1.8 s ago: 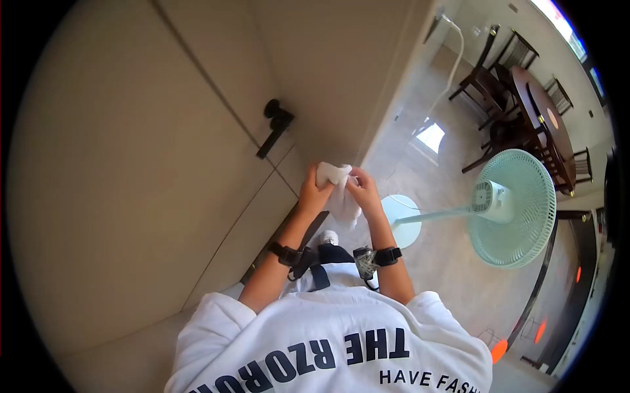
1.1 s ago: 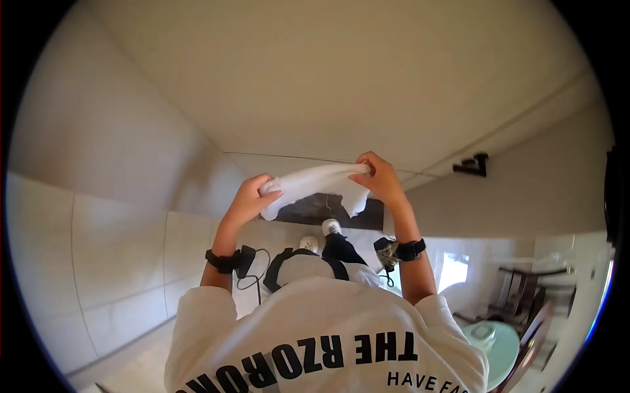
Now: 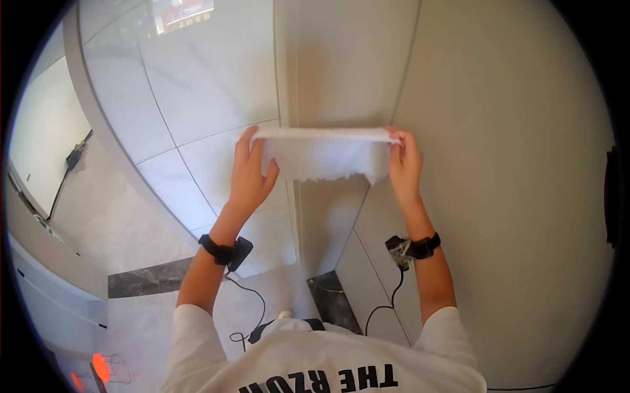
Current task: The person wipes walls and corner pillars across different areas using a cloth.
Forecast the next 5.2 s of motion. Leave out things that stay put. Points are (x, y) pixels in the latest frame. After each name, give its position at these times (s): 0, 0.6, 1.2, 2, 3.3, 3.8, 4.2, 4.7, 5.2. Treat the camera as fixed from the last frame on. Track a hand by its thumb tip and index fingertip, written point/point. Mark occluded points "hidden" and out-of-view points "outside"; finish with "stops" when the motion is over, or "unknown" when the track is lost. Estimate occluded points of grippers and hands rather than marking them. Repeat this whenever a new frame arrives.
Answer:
white cleaning cloth: (323, 152) (311, 28) (337, 101) (334, 107) (380, 42) (371, 33) (370, 39) (350, 71) (350, 24)
left hand: (271, 160)/(265, 137) (318, 64)/(289, 45) (347, 132)/(339, 115) (331, 136)/(327, 123) (360, 49)/(349, 7) (349, 35)/outside (349, 39)/(333, 4) (325, 82)/(316, 53) (341, 30)/(337, 6)
right hand: (394, 142)/(394, 135) (316, 6)/outside (338, 102)/(317, 90) (307, 112)/(322, 109) (418, 43)/(435, 19) (407, 45)/(424, 23) (401, 51)/(416, 30) (381, 78)/(391, 56) (349, 32)/outside

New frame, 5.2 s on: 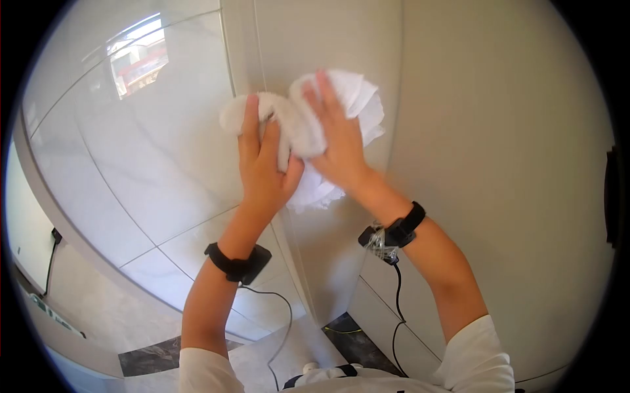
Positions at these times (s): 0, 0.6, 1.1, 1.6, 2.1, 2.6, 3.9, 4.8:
white cleaning cloth: (303, 133) (283, 160) (288, 180) (296, 201) (286, 170) (287, 158) (300, 185) (286, 221)
left hand: (293, 145)/(279, 108) (284, 180)/(272, 146) (285, 213)/(273, 203) (296, 218)/(284, 217) (289, 202)/(273, 182) (282, 207)/(266, 177) (321, 229)/(293, 174) (294, 243)/(290, 215)
right hand: (304, 140)/(304, 85) (300, 153)/(274, 137) (279, 168)/(260, 159) (294, 190)/(278, 188) (278, 152)/(253, 144) (279, 135)/(258, 121) (297, 151)/(283, 116) (258, 235)/(248, 217)

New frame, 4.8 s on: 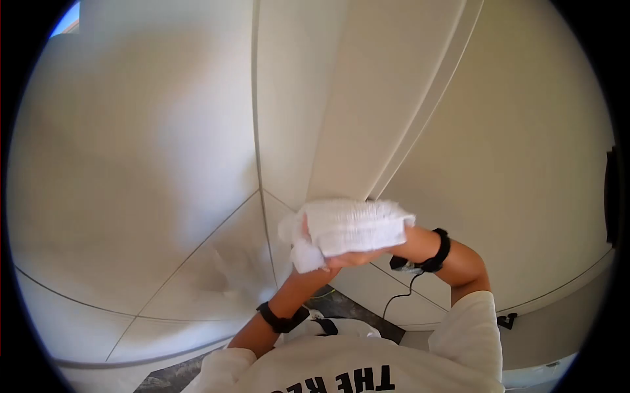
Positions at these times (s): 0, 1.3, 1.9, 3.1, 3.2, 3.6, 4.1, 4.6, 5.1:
white cleaning cloth: (345, 228) (340, 242) (364, 186) (390, 156) (386, 169) (352, 220) (323, 216) (333, 224) (351, 209)
left hand: (346, 248)/(329, 216) (339, 254)/(328, 239) (359, 210)/(343, 186) (385, 183)/(378, 158) (373, 196)/(369, 174) (345, 244)/(350, 226) (322, 225)/(304, 204) (326, 237)/(324, 229) (339, 228)/(341, 216)
right hand: (329, 260)/(305, 242) (318, 254)/(316, 243) (363, 211)/(364, 174) (388, 142)/(405, 110) (387, 151)/(408, 120) (344, 214)/(372, 194) (308, 234)/(315, 211) (324, 236)/(335, 207) (348, 198)/(359, 182)

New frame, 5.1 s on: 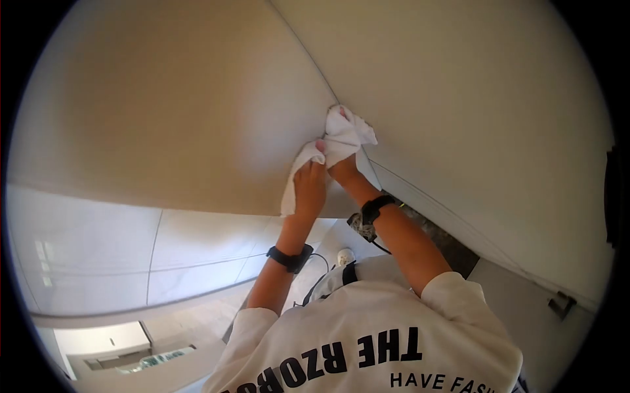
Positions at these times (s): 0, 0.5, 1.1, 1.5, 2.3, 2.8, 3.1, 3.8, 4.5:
white cleaning cloth: (327, 149) (333, 170) (311, 161) (262, 153) (255, 160) (232, 136) (238, 144) (161, 91) (238, 122)
left hand: (319, 174)/(319, 159) (336, 187)/(342, 170) (313, 183)/(318, 167) (276, 163)/(259, 149) (280, 146)/(242, 128) (276, 133)/(239, 113) (273, 140)/(234, 121) (205, 115)/(167, 101) (271, 140)/(229, 124)
right hand: (314, 139)/(329, 113) (350, 191)/(343, 185) (319, 156)/(303, 160) (265, 174)/(265, 158) (267, 168)/(245, 145) (236, 153)/(206, 127) (247, 158)/(217, 136) (158, 122)/(130, 117) (240, 153)/(213, 132)

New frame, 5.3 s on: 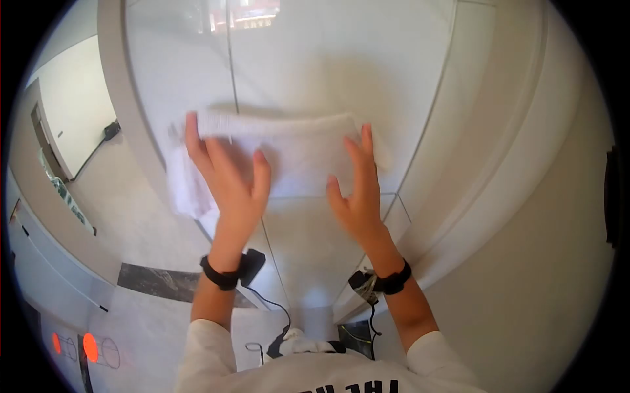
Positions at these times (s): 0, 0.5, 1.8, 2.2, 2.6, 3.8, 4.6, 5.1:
white cleaning cloth: (285, 157) (282, 161) (323, 48) (217, 6) (186, 45) (133, 36) (167, 145) (192, 186)
left hand: (255, 151)/(218, 128) (266, 168)/(250, 145) (291, 42)/(283, 4) (193, 12)/outside (182, 74)/(165, 44) (136, 71)/(108, 63) (163, 166)/(142, 153) (185, 194)/(169, 175)
right hand: (334, 174)/(352, 134) (295, 173)/(307, 139) (383, 49)/(411, 21) outside (188, 25)/(160, 5) (128, 29)/outside (159, 155)/(144, 119) (191, 195)/(177, 165)

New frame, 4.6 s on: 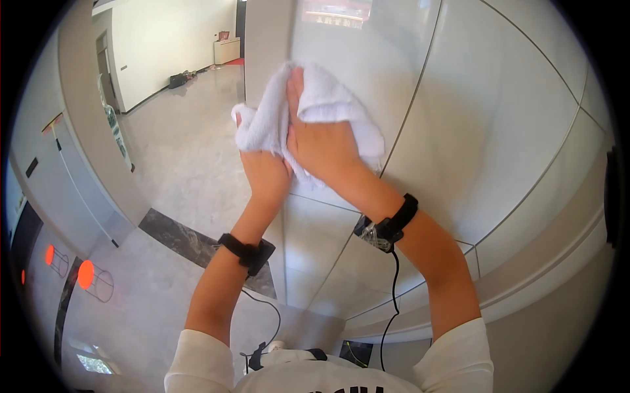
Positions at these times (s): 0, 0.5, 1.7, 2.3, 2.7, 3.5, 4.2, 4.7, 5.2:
white cleaning cloth: (305, 118) (304, 166) (283, 194) (286, 217) (289, 210) (285, 206) (287, 191) (283, 222) (302, 203)
left hand: (287, 136)/(268, 114) (294, 171)/(284, 147) (277, 191)/(265, 169) (293, 220)/(288, 206) (295, 216)/(288, 199) (284, 213)/(280, 199) (254, 182)/(240, 164) (290, 229)/(290, 210) (305, 216)/(296, 191)
right hand: (294, 124)/(293, 82) (297, 174)/(294, 140) (289, 200)/(294, 173) (294, 228)/(296, 208) (293, 218)/(299, 195) (296, 213)/(306, 178) (320, 198)/(329, 180) (295, 220)/(297, 206) (302, 207)/(312, 192)

